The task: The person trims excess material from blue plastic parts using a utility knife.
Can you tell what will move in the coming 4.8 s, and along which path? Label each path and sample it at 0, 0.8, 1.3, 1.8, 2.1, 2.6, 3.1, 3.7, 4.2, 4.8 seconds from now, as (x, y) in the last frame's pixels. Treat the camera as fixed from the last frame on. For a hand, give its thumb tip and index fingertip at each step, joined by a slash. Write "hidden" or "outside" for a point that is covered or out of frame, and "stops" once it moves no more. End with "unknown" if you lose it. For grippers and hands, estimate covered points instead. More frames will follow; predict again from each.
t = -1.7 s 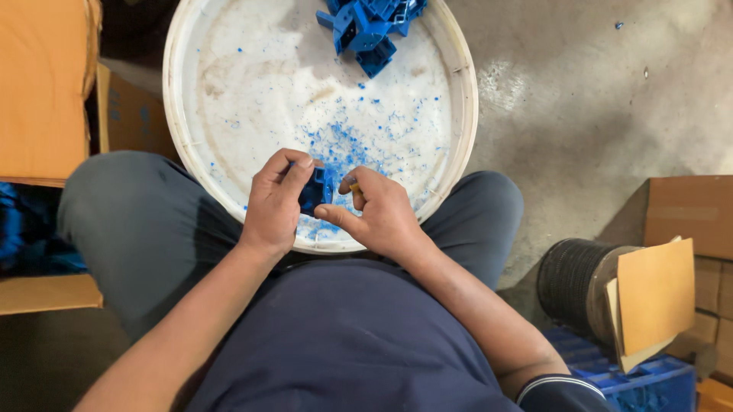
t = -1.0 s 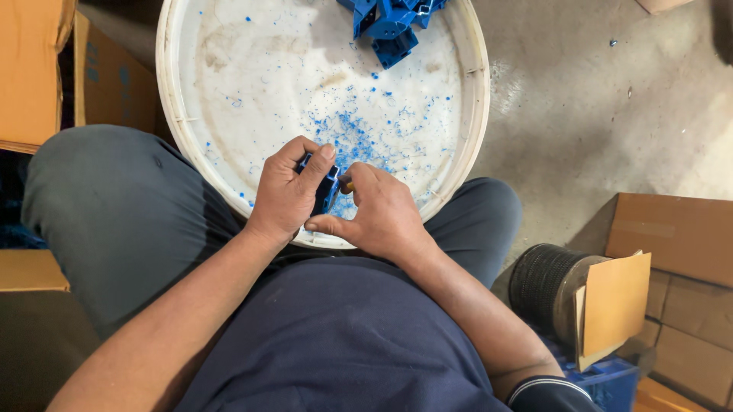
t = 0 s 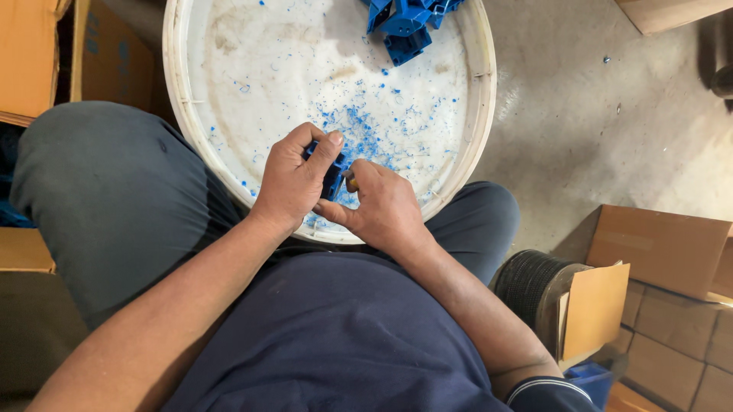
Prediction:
blue plastic part: (332, 172) (332, 169) (332, 173) (332, 171) (326, 163) (322, 159) (326, 159) (332, 181) (330, 175) (334, 188)
yellow utility knife: (353, 183) (350, 187) (352, 182) (350, 191) (350, 196) (354, 180) (352, 188) (361, 172) (355, 179) (366, 172)
left hand: (340, 136)/(334, 159) (336, 131)/(334, 155) (338, 129)/(336, 155) (333, 125)/(333, 149) (310, 115)/(312, 138) (299, 125)/(304, 133) (303, 126)/(310, 137) (326, 133)/(327, 155) (329, 132)/(325, 154) (344, 144)/(342, 164)
right hand: (314, 208)/(356, 188) (313, 206)/(351, 187) (313, 216)/(354, 188) (313, 212)/(354, 198) (317, 201)/(355, 206) (321, 189)/(355, 195) (327, 185)/(351, 201) (359, 151)/(365, 154) (348, 190)/(355, 192) (358, 170)/(375, 161)

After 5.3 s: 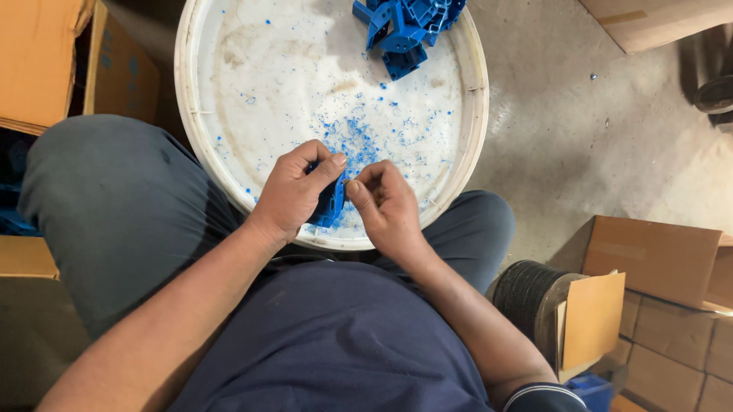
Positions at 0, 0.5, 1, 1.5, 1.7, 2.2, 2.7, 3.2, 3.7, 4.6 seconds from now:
blue plastic part: (330, 198) (323, 175) (322, 170) (322, 171) (322, 171) (323, 171) (324, 171) (326, 175) (325, 181) (332, 184)
yellow utility knife: (357, 184) (364, 195) (358, 183) (357, 182) (356, 182) (355, 182) (355, 183) (354, 188) (363, 190) (366, 199)
left hand: (342, 160)/(333, 177) (323, 139)/(317, 155) (326, 138)/(313, 152) (328, 136)/(313, 152) (329, 135)/(313, 152) (328, 136)/(314, 153) (331, 137)/(316, 152) (343, 145)/(323, 155) (343, 149)/(323, 160) (352, 156)/(341, 162)
right hand: (349, 185)/(360, 183) (345, 201)/(353, 182) (322, 202)/(345, 178) (323, 202)/(346, 178) (323, 201)/(346, 178) (323, 202)/(347, 179) (324, 200)/(346, 180) (319, 208)/(347, 189) (320, 216)/(348, 191) (318, 218)/(356, 201)

